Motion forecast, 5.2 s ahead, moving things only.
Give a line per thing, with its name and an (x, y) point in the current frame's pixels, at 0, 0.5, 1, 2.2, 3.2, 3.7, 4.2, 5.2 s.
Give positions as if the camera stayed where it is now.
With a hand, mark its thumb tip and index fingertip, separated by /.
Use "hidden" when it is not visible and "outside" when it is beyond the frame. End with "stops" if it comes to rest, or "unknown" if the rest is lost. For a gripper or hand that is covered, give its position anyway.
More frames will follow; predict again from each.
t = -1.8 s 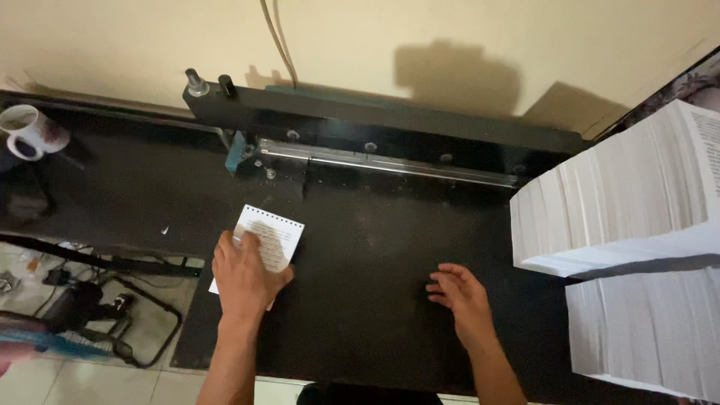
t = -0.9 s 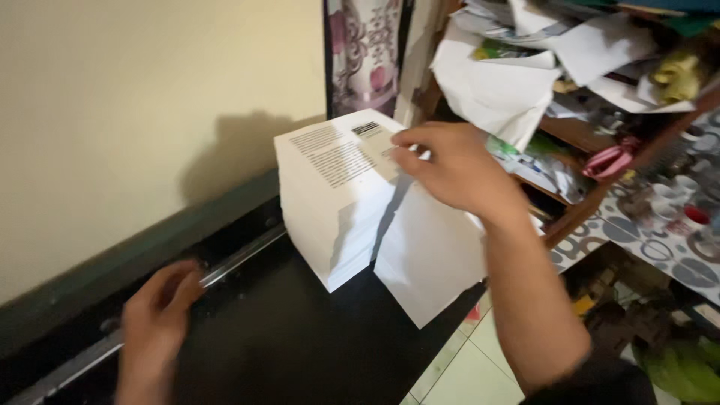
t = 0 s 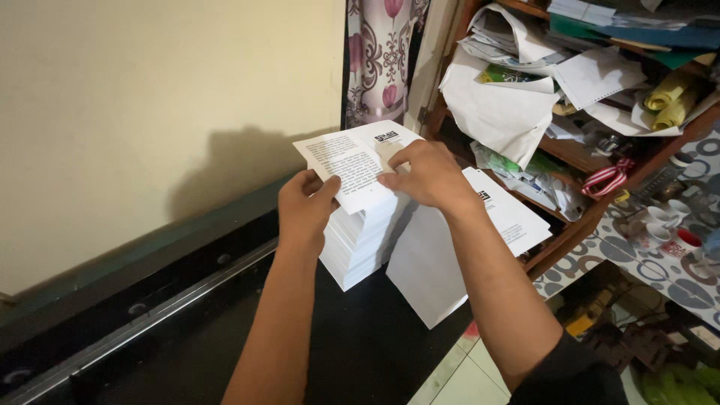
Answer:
bundle of printed text pages: (344, 169) (270, 183) (258, 376) outside (240, 388) (218, 402) outside (187, 385)
left hand: (343, 182)/(324, 176) (258, 229)/(249, 205) (264, 395)/(253, 377) outside/(254, 393) outside/(237, 388) outside outside outside
right hand: (386, 182)/(393, 170) (385, 213)/(386, 201) (282, 397)/(275, 358) outside (400, 140)/(397, 141) (392, 188)/(394, 175) outside outside/(220, 374)

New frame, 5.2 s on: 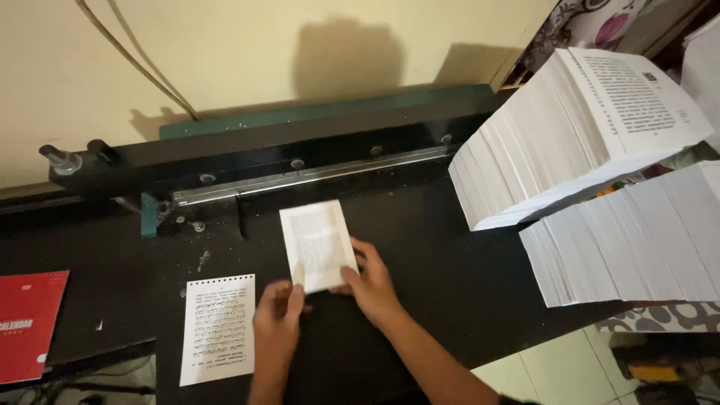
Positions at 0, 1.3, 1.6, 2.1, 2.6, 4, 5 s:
bundle of printed text pages: (318, 245) (258, 210) (261, 208) (261, 213) (296, 251) hidden hidden
bundle of printed text pages: (630, 99) (630, 99) (630, 99) (630, 99) (630, 99) (630, 99) (612, 99)
left hand: (299, 296)/(298, 292) (330, 350)/(302, 312) (330, 350)/(302, 310) (330, 349)/(302, 310) (268, 329)/(285, 310) (341, 246)/(317, 227) (611, 108)/(560, 96)
right hand: (341, 277)/(347, 250) (284, 232)/(289, 211) (285, 232)/(290, 211) (285, 233)/(290, 213) (331, 278)/(340, 241) outside (645, 135)/(650, 113)

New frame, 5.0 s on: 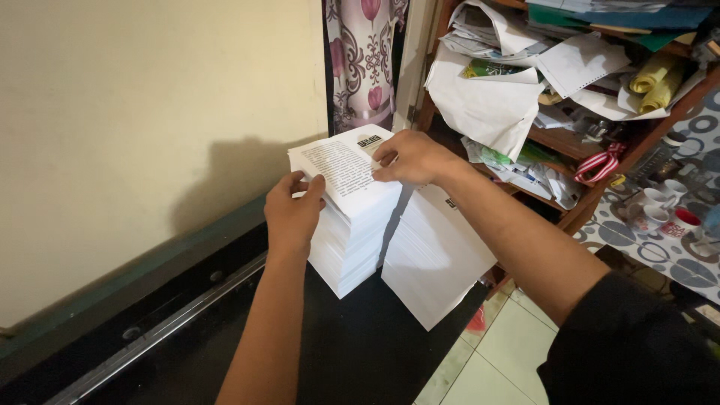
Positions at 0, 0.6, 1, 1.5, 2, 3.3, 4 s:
bundle of printed text pages: (341, 169) (335, 174) (330, 178) (247, 196) (251, 358) (212, 403) (232, 400)
left hand: (324, 183)/(302, 182) (319, 194)/(299, 182) (313, 195)/(296, 184) (235, 228)/(222, 203) (236, 391)/(230, 373) outside/(228, 404) outside/(254, 397)
right hand: (374, 183)/(376, 164) (371, 173)/(365, 173) (365, 173)/(359, 174) (359, 160)/(359, 147) (270, 379)/(259, 340) outside/(240, 391) (263, 394)/(256, 396)

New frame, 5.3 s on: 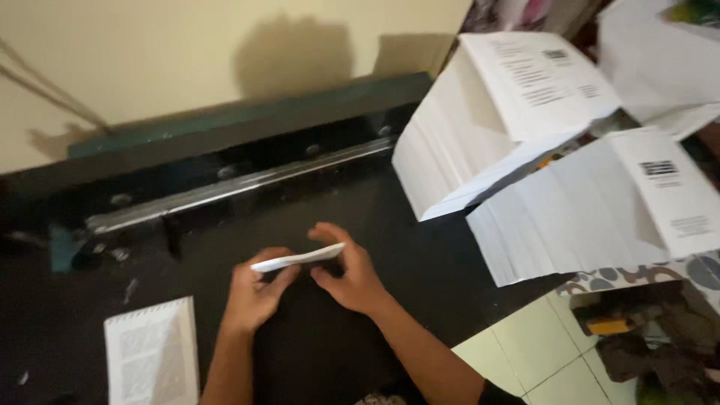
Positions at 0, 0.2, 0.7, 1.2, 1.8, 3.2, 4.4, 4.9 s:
bundle of printed text pages: (298, 258) (293, 263) (246, 255) (204, 245) (198, 230) (213, 277) hidden hidden
left hand: (297, 273)/(295, 264) (297, 278)/(293, 269) (258, 274)/(255, 264) (175, 321)/(121, 303) (202, 334)/(144, 309) (158, 336)/(178, 293) unknown
right hand: (316, 276)/(318, 233) (311, 275)/(307, 267) (292, 283)/(295, 247) (234, 266)/(238, 240) (226, 244)/(231, 217) (261, 291)/(263, 249) (662, 69)/(656, 54) (573, 97)/(561, 106)

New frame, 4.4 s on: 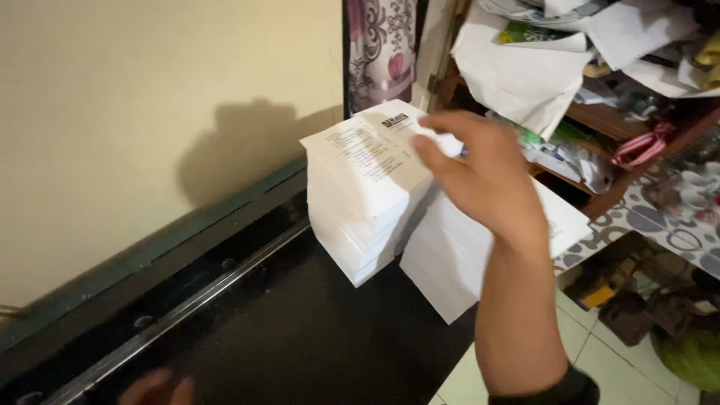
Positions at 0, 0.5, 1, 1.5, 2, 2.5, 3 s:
bundle of table-of-contents pages: (360, 158) (358, 165) (341, 175) (253, 341) (288, 361) (293, 370) (211, 397)
right hand: (422, 150)/(424, 132) (402, 164)/(404, 168) (396, 164)/(390, 171) (312, 370)/(326, 301) (302, 374)/(298, 356) (304, 378)/(301, 373) outside/(255, 365)

